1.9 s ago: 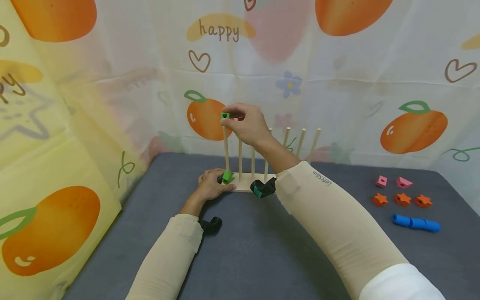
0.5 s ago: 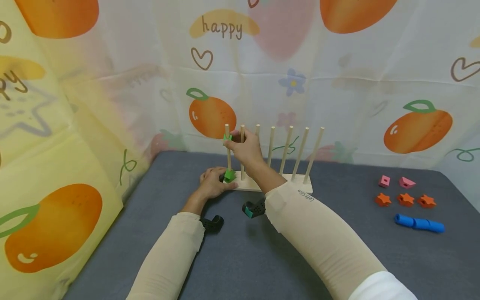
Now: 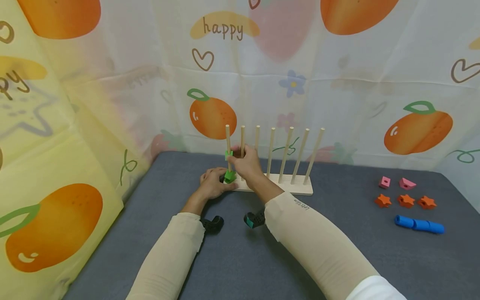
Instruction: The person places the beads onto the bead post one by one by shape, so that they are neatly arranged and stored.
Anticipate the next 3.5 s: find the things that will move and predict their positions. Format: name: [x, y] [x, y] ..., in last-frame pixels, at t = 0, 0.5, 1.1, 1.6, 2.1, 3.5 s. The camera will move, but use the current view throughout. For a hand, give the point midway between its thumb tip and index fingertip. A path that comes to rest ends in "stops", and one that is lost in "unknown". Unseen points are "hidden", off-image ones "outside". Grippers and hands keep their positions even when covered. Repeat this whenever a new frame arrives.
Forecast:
green cube bead: [229, 154] [229, 166] stops
right hand: [224, 153] [226, 164] [232, 164] [249, 164] [277, 171] [378, 193]

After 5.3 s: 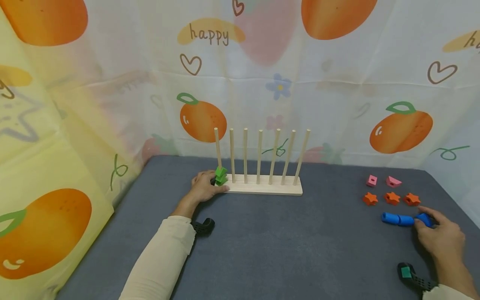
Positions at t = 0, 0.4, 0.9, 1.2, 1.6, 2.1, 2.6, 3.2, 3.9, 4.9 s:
blue cylinder bead: [424, 220] [429, 206] [421, 188] [409, 181] [388, 158] [341, 125] [302, 110] [265, 110] [246, 126] [245, 149]
right hand: [417, 214] [425, 201] [413, 182] [401, 175] [379, 155] [334, 123] [295, 108] [257, 109] [238, 123] [239, 145]

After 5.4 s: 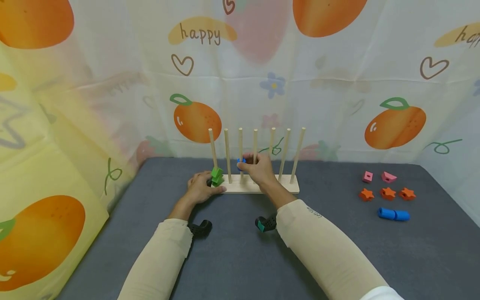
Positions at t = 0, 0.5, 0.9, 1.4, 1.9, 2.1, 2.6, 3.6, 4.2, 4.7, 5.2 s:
blue cylinder bead: [241, 164] [242, 172] [242, 178] stops
blue cylinder bead: [402, 216] [402, 216] [402, 216] [402, 216] [402, 216] [402, 216] [402, 216] [402, 216] [402, 216] [407, 216] [417, 190]
right hand: [235, 160] [236, 169] [237, 174] [246, 168] [261, 163] [275, 162] [322, 160] [403, 187] [393, 210] [398, 214] [406, 186]

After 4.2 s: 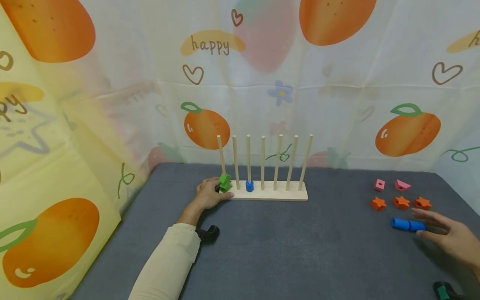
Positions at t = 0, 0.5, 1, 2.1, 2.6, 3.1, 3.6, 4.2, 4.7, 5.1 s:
blue cylinder bead: [417, 226] [421, 226] [430, 198] [355, 141] [314, 126] [278, 122] [255, 127] [248, 134] [249, 151] [250, 163]
right hand: [407, 219] [413, 224] [420, 195] [347, 140] [305, 125] [270, 122] [248, 127] [240, 132] [243, 146] [243, 159]

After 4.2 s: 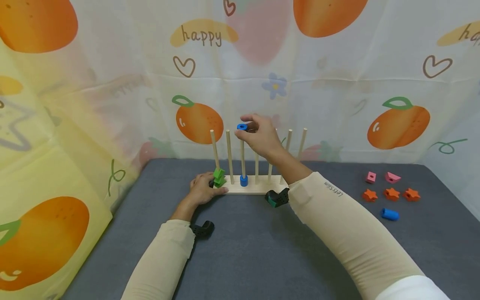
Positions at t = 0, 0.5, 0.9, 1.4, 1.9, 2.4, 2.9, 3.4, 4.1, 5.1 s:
blue cylinder bead: [242, 128] [243, 146] [244, 158] [244, 169] [243, 174] stops
right hand: [233, 126] [237, 140] [237, 153] [237, 164] [240, 165] [255, 157] [291, 160] [328, 168] [381, 182] [375, 213]

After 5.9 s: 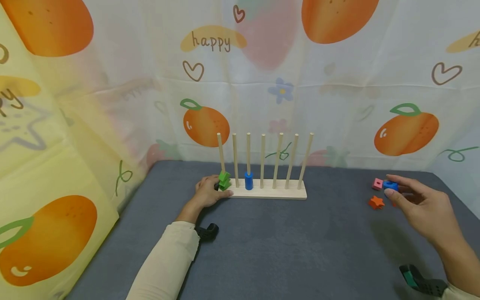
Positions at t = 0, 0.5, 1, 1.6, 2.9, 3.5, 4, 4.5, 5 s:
blue cylinder bead: [390, 186] [370, 163] [335, 139] [285, 126] [249, 131] [248, 147] [249, 160] [249, 169] [249, 169]
right hand: [381, 182] [359, 160] [326, 136] [277, 124] [240, 129] [242, 143] [242, 156] [243, 165] [252, 160]

